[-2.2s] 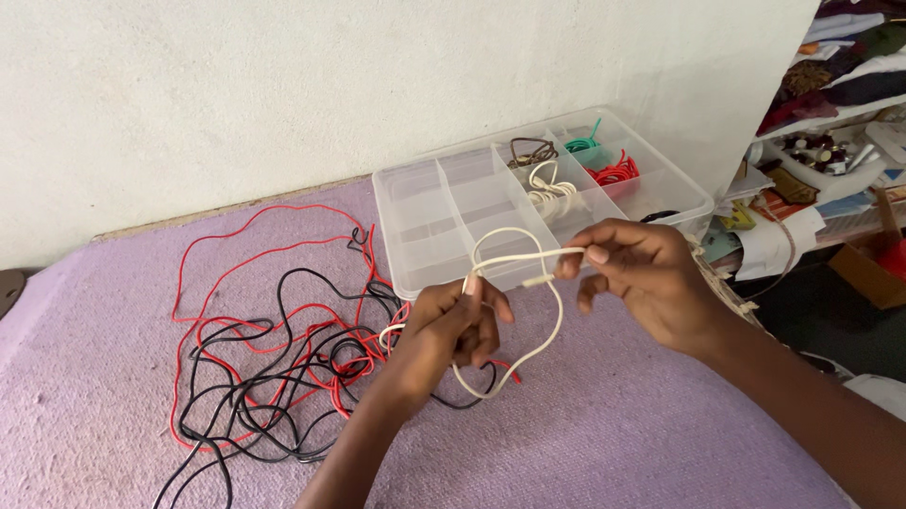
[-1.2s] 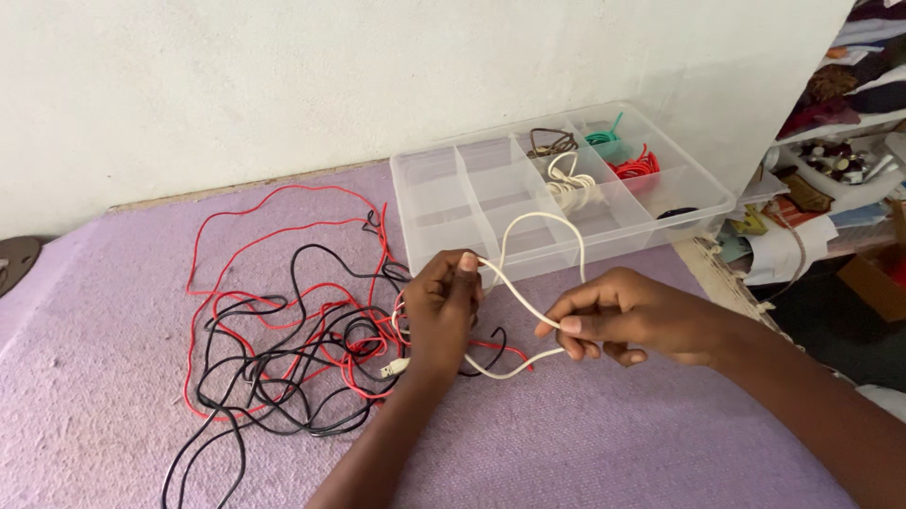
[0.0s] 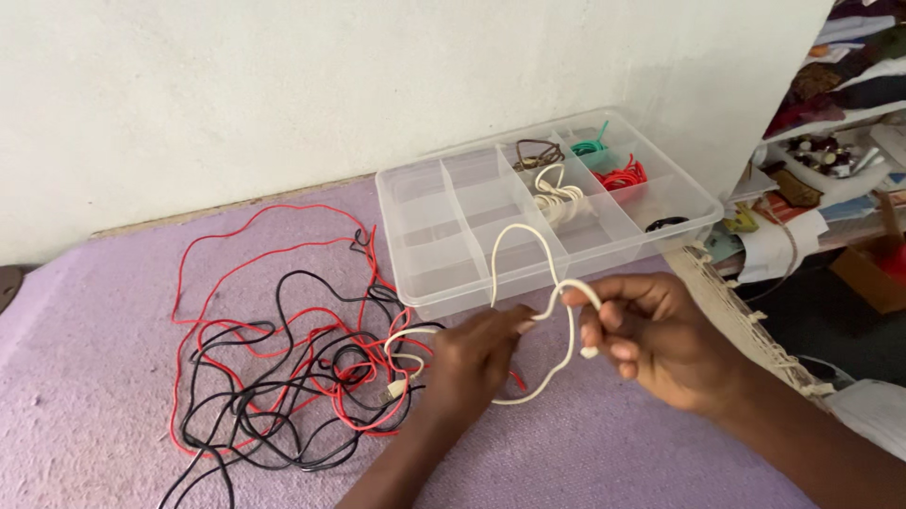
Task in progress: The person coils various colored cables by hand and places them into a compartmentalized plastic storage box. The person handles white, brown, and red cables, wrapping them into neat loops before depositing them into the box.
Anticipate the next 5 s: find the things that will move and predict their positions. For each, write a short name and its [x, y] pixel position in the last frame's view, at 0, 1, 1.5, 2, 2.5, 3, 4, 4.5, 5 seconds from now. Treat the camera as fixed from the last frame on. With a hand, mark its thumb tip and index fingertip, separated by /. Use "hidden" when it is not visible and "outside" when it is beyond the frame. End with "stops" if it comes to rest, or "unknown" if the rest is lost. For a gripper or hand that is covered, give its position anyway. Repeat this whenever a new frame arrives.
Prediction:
white USB cable: [535, 314] [550, 313] [558, 315] [548, 323] [548, 378] [554, 388] [558, 327] [541, 329] [563, 361]
left hand: [514, 332]/[527, 310] [553, 362]/[558, 331] [552, 362]/[557, 337] [563, 367]/[549, 358] [530, 366]/[527, 353] [520, 352]/[545, 338] [552, 360]/[537, 361] [517, 366]/[517, 364] [520, 359]/[526, 351]
right hand: [614, 313]/[576, 299] [625, 276]/[577, 245] [603, 310]/[572, 250] [570, 330]/[536, 268] [596, 389]/[543, 384] [590, 394]/[532, 373] [579, 317]/[547, 255] [589, 357]/[524, 300] [605, 380]/[569, 375]

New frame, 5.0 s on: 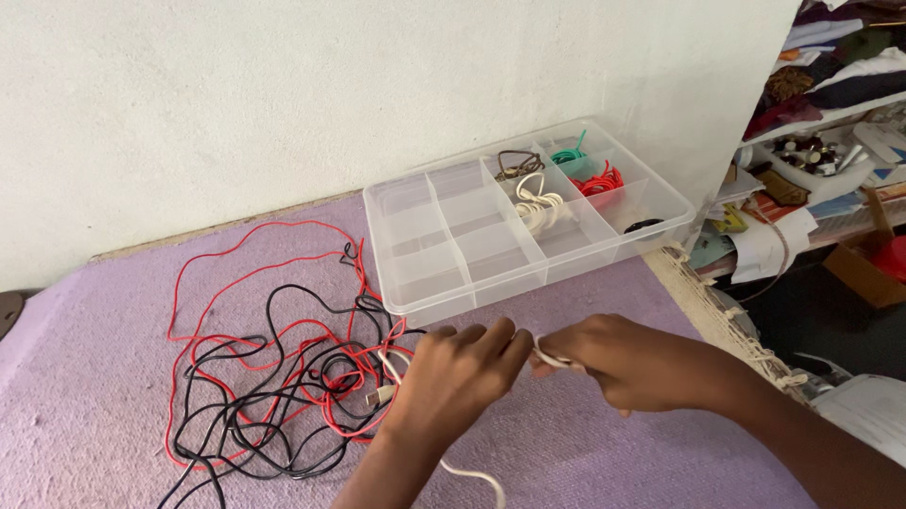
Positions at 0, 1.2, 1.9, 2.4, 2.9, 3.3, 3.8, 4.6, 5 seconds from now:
white USB cable: [546, 356] [552, 298] [543, 321] [560, 368] [550, 362] [564, 319] [569, 269] [552, 349] [569, 379]
left hand: [504, 356]/[510, 347] [536, 357]/[541, 334] [526, 356]/[511, 354] [522, 363]/[523, 349] [513, 353]/[535, 301] [524, 356]/[530, 322] [531, 349]/[524, 346] [534, 355]/[520, 340] [540, 361]/[541, 342]
right hand: [589, 373]/[555, 371] [569, 315]/[532, 270] [573, 354]/[519, 318] [591, 388]/[562, 376] [585, 397]/[525, 375] [584, 341]/[531, 308] [577, 294]/[550, 232] [587, 364]/[552, 368] [589, 393]/[543, 393]

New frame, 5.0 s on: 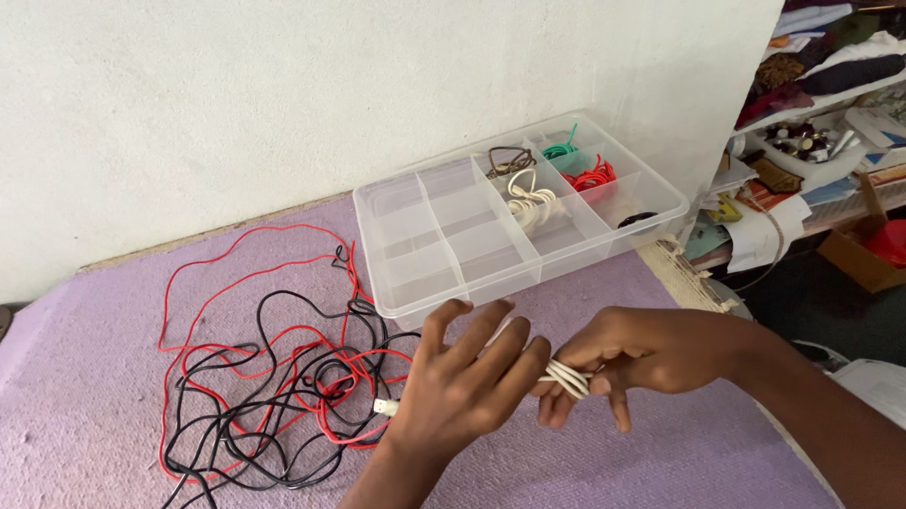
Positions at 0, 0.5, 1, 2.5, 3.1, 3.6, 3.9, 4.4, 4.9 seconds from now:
white USB cable: [565, 378] [567, 355] [567, 278] [542, 290] [551, 354] [548, 378] [542, 365] [548, 306] [562, 267]
left hand: [535, 360]/[535, 341] [540, 370]/[546, 342] [546, 353]/[524, 359] [554, 368]/[529, 366] [510, 359]/[513, 349] [508, 358]/[522, 347] [505, 351]/[520, 333] [504, 351]/[511, 329] [528, 347]/[523, 330]
right hand: [585, 391]/[539, 392] [594, 381]/[540, 365] [576, 311]/[542, 254] [574, 319]/[521, 270] [577, 367]/[543, 373] [576, 398]/[534, 394] [565, 386]/[517, 370] [562, 332]/[520, 294] [567, 293]/[544, 239]

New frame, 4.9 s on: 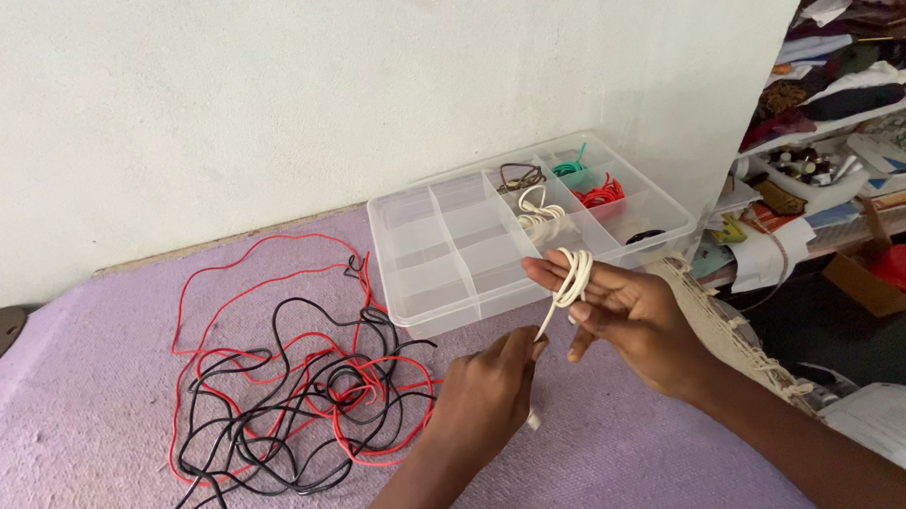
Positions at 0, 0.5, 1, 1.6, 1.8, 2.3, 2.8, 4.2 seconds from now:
white USB cable: [572, 280] [557, 296] [562, 366] [560, 392] [562, 385] [569, 307] [546, 305] [550, 374]
left hand: [537, 358]/[533, 341] [535, 356]/[522, 357] [528, 379]/[525, 371] [512, 362]/[530, 338] [514, 381]/[537, 337] [532, 358]/[530, 341] [546, 355]/[536, 347] [534, 373]/[558, 340]
right hand: [577, 305]/[554, 252] [575, 323]/[529, 270] [582, 378]/[554, 381] [589, 415]/[541, 410] [588, 406]/[536, 394] [583, 330]/[540, 288] [549, 331]/[519, 283] [560, 412]/[512, 366]

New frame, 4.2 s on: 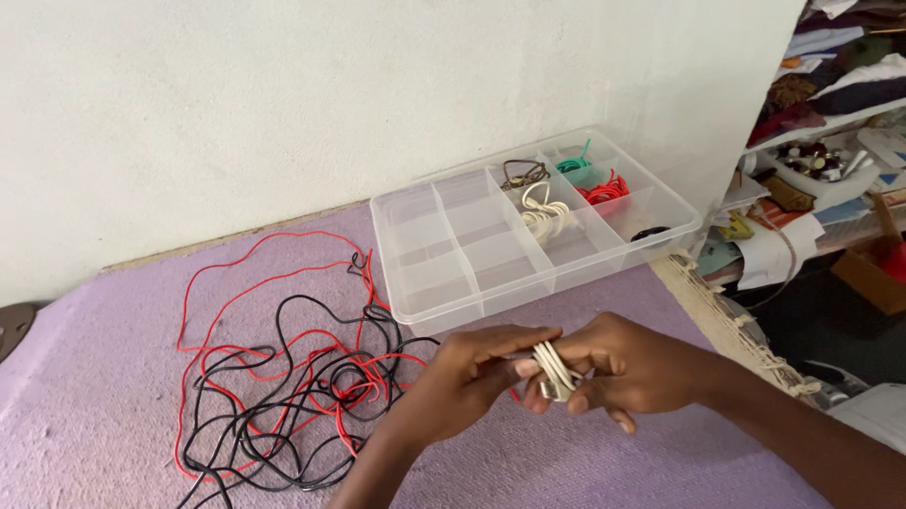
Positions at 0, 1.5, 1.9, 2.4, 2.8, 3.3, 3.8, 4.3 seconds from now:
white USB cable: [552, 370] [532, 339] [507, 316] [534, 325] [538, 327] [541, 341] [537, 349] [549, 345]
left hand: [536, 369]/[560, 336] [526, 343]/[531, 340] [495, 313]/[510, 317] [530, 332]/[526, 336] [531, 342]/[518, 343] [531, 352]/[523, 344] [531, 353]/[530, 350] [529, 346]/[533, 329]
right hand: [562, 408]/[514, 362] [558, 335]/[546, 309] [553, 343]/[547, 323] [561, 318]/[566, 305] [563, 311]/[563, 294] [558, 313]/[559, 297] [552, 340]/[537, 330] [559, 356]/[554, 337]

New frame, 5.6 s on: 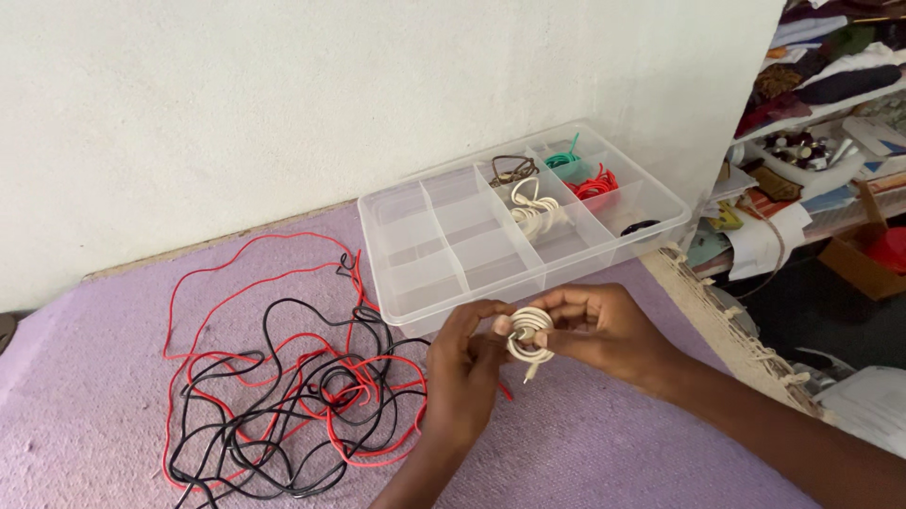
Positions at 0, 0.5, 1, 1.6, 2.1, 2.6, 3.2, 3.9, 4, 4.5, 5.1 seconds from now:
white USB cable: [529, 336] [531, 332] [527, 332] [538, 324] [554, 254] [528, 197] stops
thick red cable: [361, 396] [361, 396] [361, 396] [361, 396] [361, 396] [361, 396] [361, 396] [360, 394] [360, 393] [391, 370] [380, 369]
left hand: [506, 322]/[507, 313] [508, 329]/[503, 322] [500, 327]/[497, 322] [482, 315]/[486, 301] [501, 322]/[506, 330] [512, 333]/[513, 349] [516, 339]/[516, 338] [455, 297]/[472, 295] [460, 300]/[471, 299] [488, 342]/[491, 321] [469, 336]/[482, 307]
right hand: [537, 339]/[522, 316] [539, 338]/[526, 316] [536, 330]/[520, 309] [545, 320]/[540, 305] [574, 250]/[571, 238] [554, 194]/[553, 197] [555, 201]/[547, 204] [494, 391]/[507, 378] [494, 381]/[497, 375] [579, 282]/[581, 274] [554, 349]/[546, 353]

